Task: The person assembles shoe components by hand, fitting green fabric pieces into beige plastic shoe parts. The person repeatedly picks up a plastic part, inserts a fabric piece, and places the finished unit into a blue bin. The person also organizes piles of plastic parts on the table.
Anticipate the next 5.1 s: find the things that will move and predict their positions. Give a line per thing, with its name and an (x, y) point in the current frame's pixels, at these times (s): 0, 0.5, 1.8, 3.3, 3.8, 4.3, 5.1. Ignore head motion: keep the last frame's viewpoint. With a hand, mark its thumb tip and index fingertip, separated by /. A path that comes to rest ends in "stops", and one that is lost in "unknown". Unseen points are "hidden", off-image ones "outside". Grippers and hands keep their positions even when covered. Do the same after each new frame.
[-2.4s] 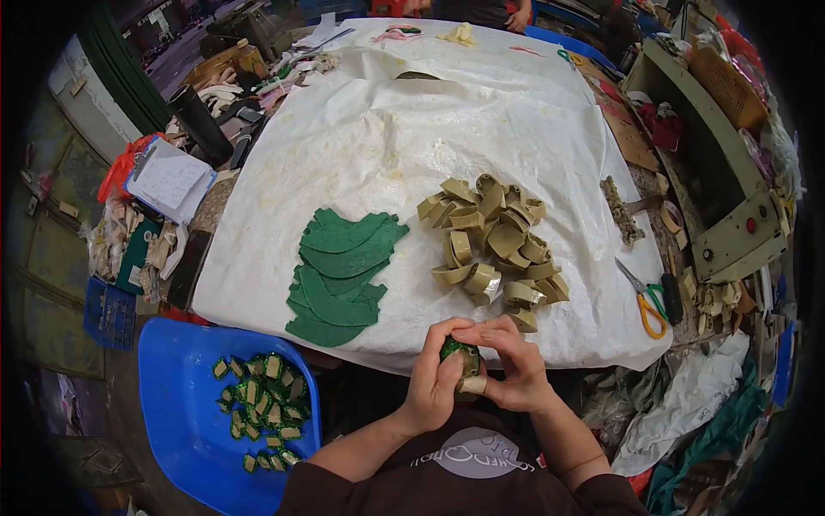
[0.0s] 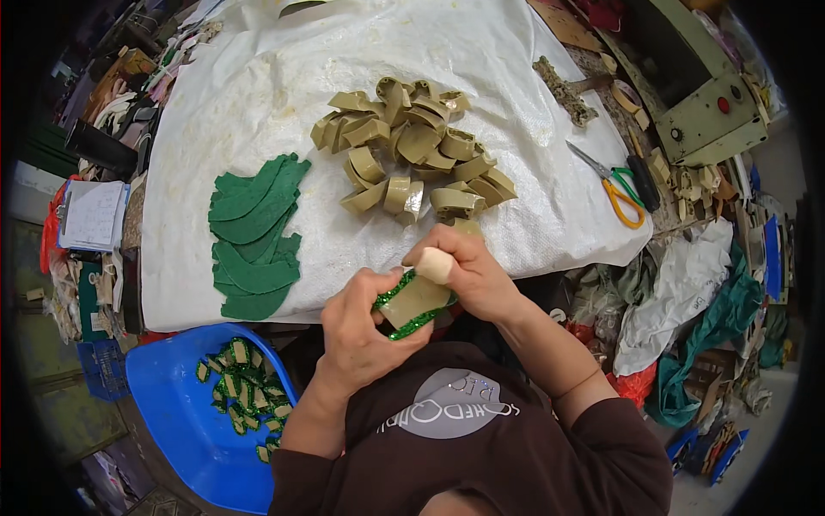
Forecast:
beige plastic heel wrapped in green glitter fabric: (412, 302) (419, 286) (300, 322) hidden hidden hidden hidden
curved green glitter fabric piece: (250, 276) (250, 276) (250, 276) (360, 257) (396, 244) (382, 262) (386, 273)
beige plastic heel: (467, 228) (467, 228) (467, 228) (456, 232) (484, 241) (424, 285) (419, 280)
left hand: (421, 313)/(397, 276) (438, 293)/(396, 271) (323, 325)/(278, 318) (336, 261)/(371, 221) (374, 245)/(410, 219) (365, 270)/(401, 243) (374, 287)/(394, 262)
right hand: (420, 261)/(410, 268) (443, 246)/(406, 250) (331, 299)/(304, 267) (472, 251)/(472, 222) (499, 257)/(484, 227) (437, 281)/(434, 269) (422, 289)/(424, 270)

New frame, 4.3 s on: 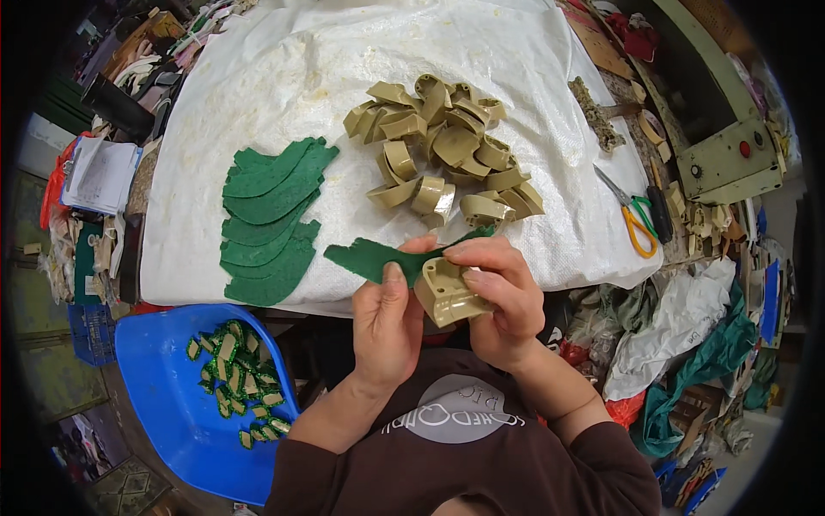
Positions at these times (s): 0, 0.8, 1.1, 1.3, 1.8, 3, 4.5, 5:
curved green glitter fabric piece: (405, 263) (409, 274) (416, 281) (433, 284) (443, 299) (456, 275) (409, 269) (409, 281)
beige plastic heel: (450, 292) (442, 286) (435, 283) (446, 284) (461, 298) (445, 310) (424, 280) (415, 290)
left hand: (388, 269)/(427, 245) (396, 288)/(417, 264) (403, 291)/(408, 275) (421, 296)/(423, 277) (453, 304)/(440, 290) (427, 323)/(431, 327) (407, 285)/(394, 263) (405, 294)/(397, 277)
right hand: (461, 289)/(467, 278) (443, 295)/(453, 276) (454, 307)/(447, 291) (457, 309)/(452, 294) (467, 304)/(463, 289) (501, 273)/(478, 253) (501, 171)/(483, 123) outside

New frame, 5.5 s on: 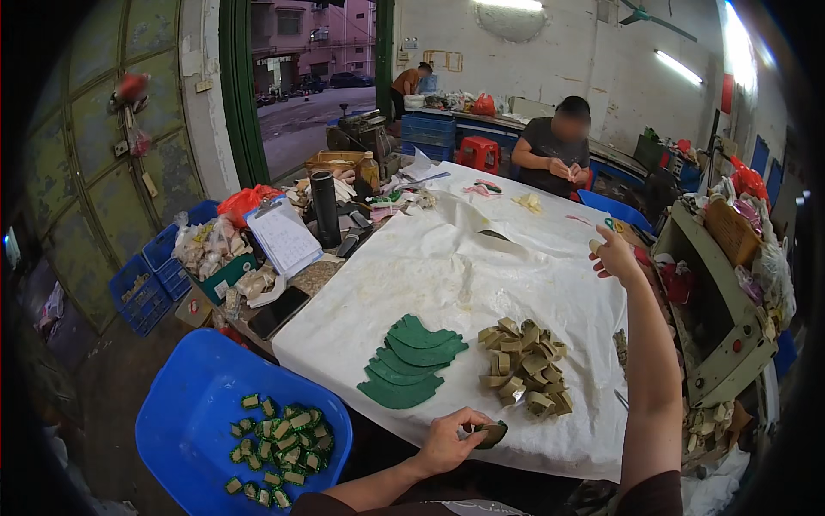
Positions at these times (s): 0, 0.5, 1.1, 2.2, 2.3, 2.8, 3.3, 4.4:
curved green glitter fabric piece: (487, 431) (488, 428) (488, 427) (487, 426) (486, 426) (489, 432) (500, 434) (509, 434)
beige plastic heel: (487, 437) (487, 434) (489, 434) (496, 431) (497, 432) (501, 440) (509, 442) (517, 443)
left hand: (484, 433)/(484, 424) (484, 431)/(482, 424) (482, 431)/(480, 425) (486, 431)/(486, 423) (488, 432)/(487, 424) (497, 439)/(495, 432) (503, 440)/(503, 435) (511, 440)/(520, 412)
right hand: (595, 246)/(597, 228) (600, 261)/(602, 242) (597, 263)/(595, 240) (512, 438)/(507, 416) (510, 437)/(507, 418) (508, 436)/(512, 428) (520, 436)/(517, 431) (508, 459)/(523, 424)

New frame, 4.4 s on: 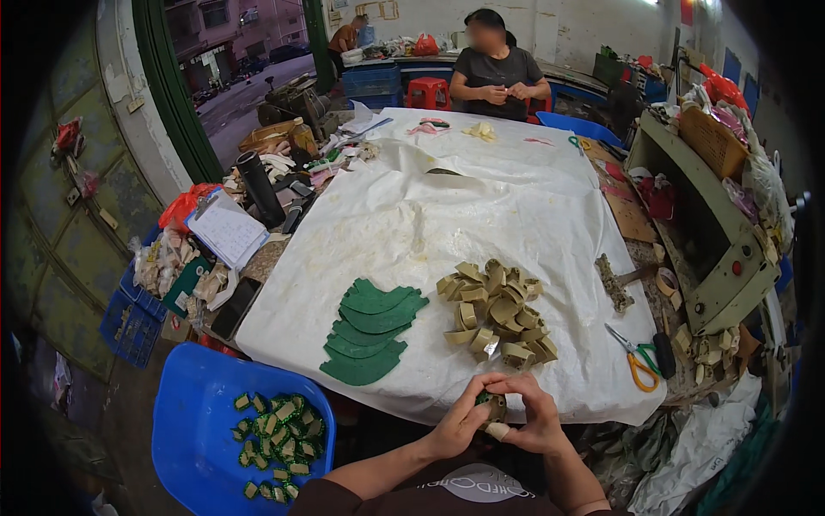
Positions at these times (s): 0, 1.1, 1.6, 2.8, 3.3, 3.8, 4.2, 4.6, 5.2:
curved green glitter fabric piece: (485, 399) (468, 387) (480, 387) (486, 410) (478, 379) (414, 395) hidden hidden hidden
beige plastic heel: (495, 408) (477, 405) (485, 397) (481, 401) (472, 391) (405, 393) hidden hidden hidden
curved green glitter fabric piece: (365, 369) (365, 369) (365, 369) (365, 369) (365, 369) (365, 369) (365, 369) (373, 353) (434, 358)
left hand: (488, 406)/(496, 371) (461, 389)/(464, 361) (485, 409)/(476, 370) (490, 406)/(476, 382) (488, 391)/(466, 378) (417, 398)/(392, 377) (305, 400)/(295, 383) (350, 371)/(342, 344) (421, 364)/(442, 357)
right hand: (488, 426)/(496, 388) (483, 401)/(472, 374) (476, 402)/(482, 373) (496, 378)/(479, 377) (487, 385)/(475, 369) (443, 387)/(429, 364) (394, 385)/(378, 371) (423, 364)/(412, 353) (518, 377)/(514, 357)

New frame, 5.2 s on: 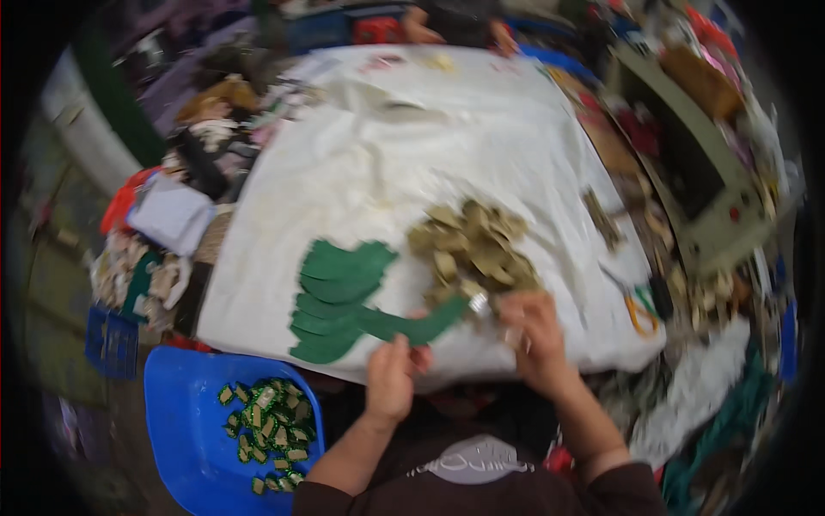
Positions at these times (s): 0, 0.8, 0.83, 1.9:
curved green glitter fabric piece: (412, 328) (526, 324) (522, 329) (418, 328)
beige plastic heel: (511, 310) (559, 310) (569, 312) (552, 316)
left hand: (399, 336)/(421, 322) (507, 337)/(530, 315) (508, 335)/(530, 313) (397, 331)/(419, 312)
right hand: (512, 336)/(507, 316) (563, 314)/(561, 294) (570, 314)/(570, 294) (563, 325)/(559, 300)

